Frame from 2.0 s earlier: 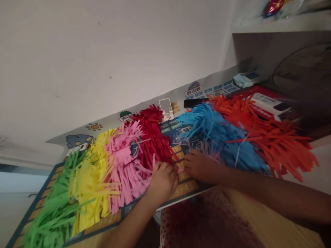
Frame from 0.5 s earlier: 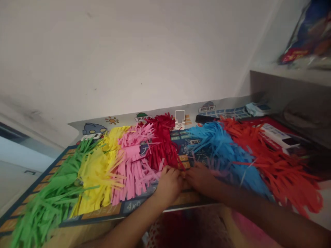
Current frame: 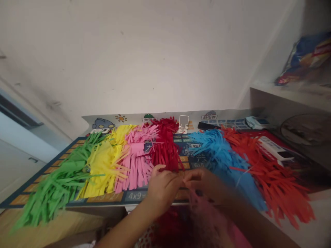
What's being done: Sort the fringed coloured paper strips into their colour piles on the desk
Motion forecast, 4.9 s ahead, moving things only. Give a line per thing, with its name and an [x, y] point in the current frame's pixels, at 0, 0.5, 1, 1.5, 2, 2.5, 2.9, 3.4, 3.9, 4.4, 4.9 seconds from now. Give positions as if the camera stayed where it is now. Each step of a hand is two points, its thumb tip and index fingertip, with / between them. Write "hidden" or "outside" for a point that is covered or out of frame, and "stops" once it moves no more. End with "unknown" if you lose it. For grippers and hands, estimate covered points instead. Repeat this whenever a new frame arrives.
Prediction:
pink fringed paper tassel: [190, 192] [181, 200] [175, 193] [174, 185] [167, 205] [171, 203] [175, 203] [183, 185] [180, 205] [181, 204] [184, 202]
left hand: [178, 181]/[184, 181] [181, 185]/[188, 184] [172, 177]/[178, 176] [176, 178]/[176, 183] [166, 175]/[175, 182] [174, 173]/[177, 174] [180, 177]/[183, 180] [182, 180]/[183, 185] [188, 186]/[187, 183] [186, 182]/[185, 182] [187, 183]/[188, 183]
right hand: [185, 184]/[185, 187] [182, 180]/[184, 183] [178, 171]/[180, 174] [177, 172]/[179, 175] [188, 144]/[185, 145] [183, 154]/[180, 153] [185, 176]/[184, 175] [189, 180]/[187, 178] [191, 180]/[188, 186] [191, 180]/[188, 183] [193, 181]/[188, 182]

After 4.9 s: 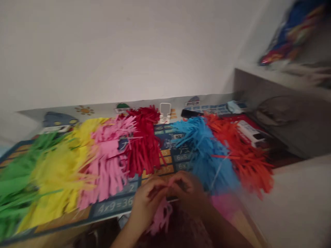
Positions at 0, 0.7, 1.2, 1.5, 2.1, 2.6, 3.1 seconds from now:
pink fringed paper tassel: [162, 212] [170, 206] [175, 202] [172, 199] [165, 212] [165, 210] [166, 204]
thin white string: [217, 172] [217, 172] [217, 172] [217, 172] [216, 164] [224, 165] [172, 179]
left hand: [167, 187]/[168, 187] [177, 179]/[174, 179] [177, 181]/[178, 183] [176, 184]/[177, 181] [175, 187]/[172, 189] [167, 182]/[167, 178] [165, 176]/[163, 177]
right hand: [173, 183]/[168, 186] [180, 178]/[176, 180] [183, 178]/[180, 179] [237, 133]/[235, 135] [237, 134]/[240, 133] [237, 132]/[235, 134] [176, 181]/[177, 189]

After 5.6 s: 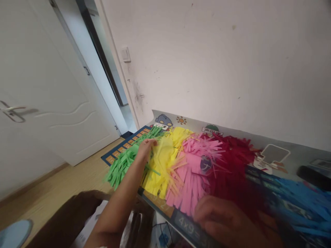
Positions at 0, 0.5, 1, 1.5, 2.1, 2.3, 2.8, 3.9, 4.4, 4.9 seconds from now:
yellow fringed paper sheet: [171, 156] [212, 164] [262, 204] hidden outside outside outside outside outside outside
right hand: [202, 230]/[199, 236] [220, 178]/[222, 152] [265, 196]/[248, 178] outside/[290, 210] outside outside outside outside outside outside

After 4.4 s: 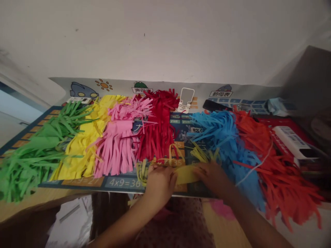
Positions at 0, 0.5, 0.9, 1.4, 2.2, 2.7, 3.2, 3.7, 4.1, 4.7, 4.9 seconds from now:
yellow fringed paper sheet: [186, 174] [186, 173] [190, 172] [185, 169] [180, 170] [180, 171] [182, 171] [181, 171] [181, 171] [186, 172] [184, 170]
left hand: [174, 173]/[173, 178] [174, 172]/[172, 175] [180, 173]/[180, 171] [179, 179]/[182, 169] [169, 178]/[165, 175] [163, 175]/[163, 176] [167, 171]/[167, 176] [166, 172]/[167, 174] [167, 175]/[168, 179] [177, 178]/[179, 178] [174, 174]/[175, 177]
right hand: [195, 169]/[196, 174] [194, 168]/[199, 173] [199, 168]/[197, 164] [195, 171]/[192, 172] [195, 170]/[193, 172] [195, 171]/[194, 173] [195, 170]/[194, 172] [195, 170]/[194, 172] [196, 170]/[194, 172] [196, 174]/[195, 176] [194, 169]/[195, 171]

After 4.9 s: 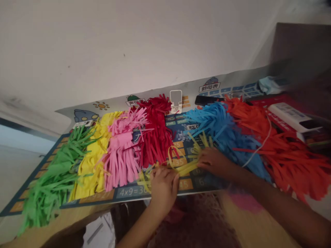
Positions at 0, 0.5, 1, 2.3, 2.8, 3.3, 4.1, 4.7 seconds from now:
yellow fringed paper sheet: [186, 168] [188, 167] [188, 166] [184, 165] [185, 164] [183, 166] [184, 165] [182, 192]
left hand: [176, 174]/[178, 176] [176, 169]/[173, 173] [186, 174]/[183, 174] [180, 171]/[181, 168] [174, 167]/[175, 169] [174, 168]/[173, 170] [183, 169]/[183, 170] [166, 184]/[175, 180]
right hand: [196, 165]/[198, 167] [198, 161]/[201, 162] [192, 166]/[195, 169] [188, 165]/[191, 167] [192, 164]/[194, 161] [193, 162]/[195, 162] [189, 165]/[191, 167] [173, 185]/[175, 185]

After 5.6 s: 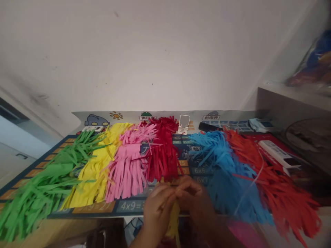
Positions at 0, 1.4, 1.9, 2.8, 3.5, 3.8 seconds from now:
yellow fringed paper sheet: [174, 212] [181, 195] [185, 191] [172, 204] [183, 189] [184, 190]
thin white string: [255, 179] [255, 179] [255, 179] [255, 179] [250, 178] [248, 180]
left hand: [175, 192]/[178, 194] [181, 190]/[184, 192] [181, 191]/[182, 197] [178, 181]/[179, 183] [185, 182]/[186, 181] [187, 184]/[185, 183]
right hand: [178, 187]/[179, 192] [188, 190]/[188, 187] [187, 191]/[185, 188] [185, 182]/[181, 184] [264, 138]/[265, 138] [263, 137]/[264, 138]

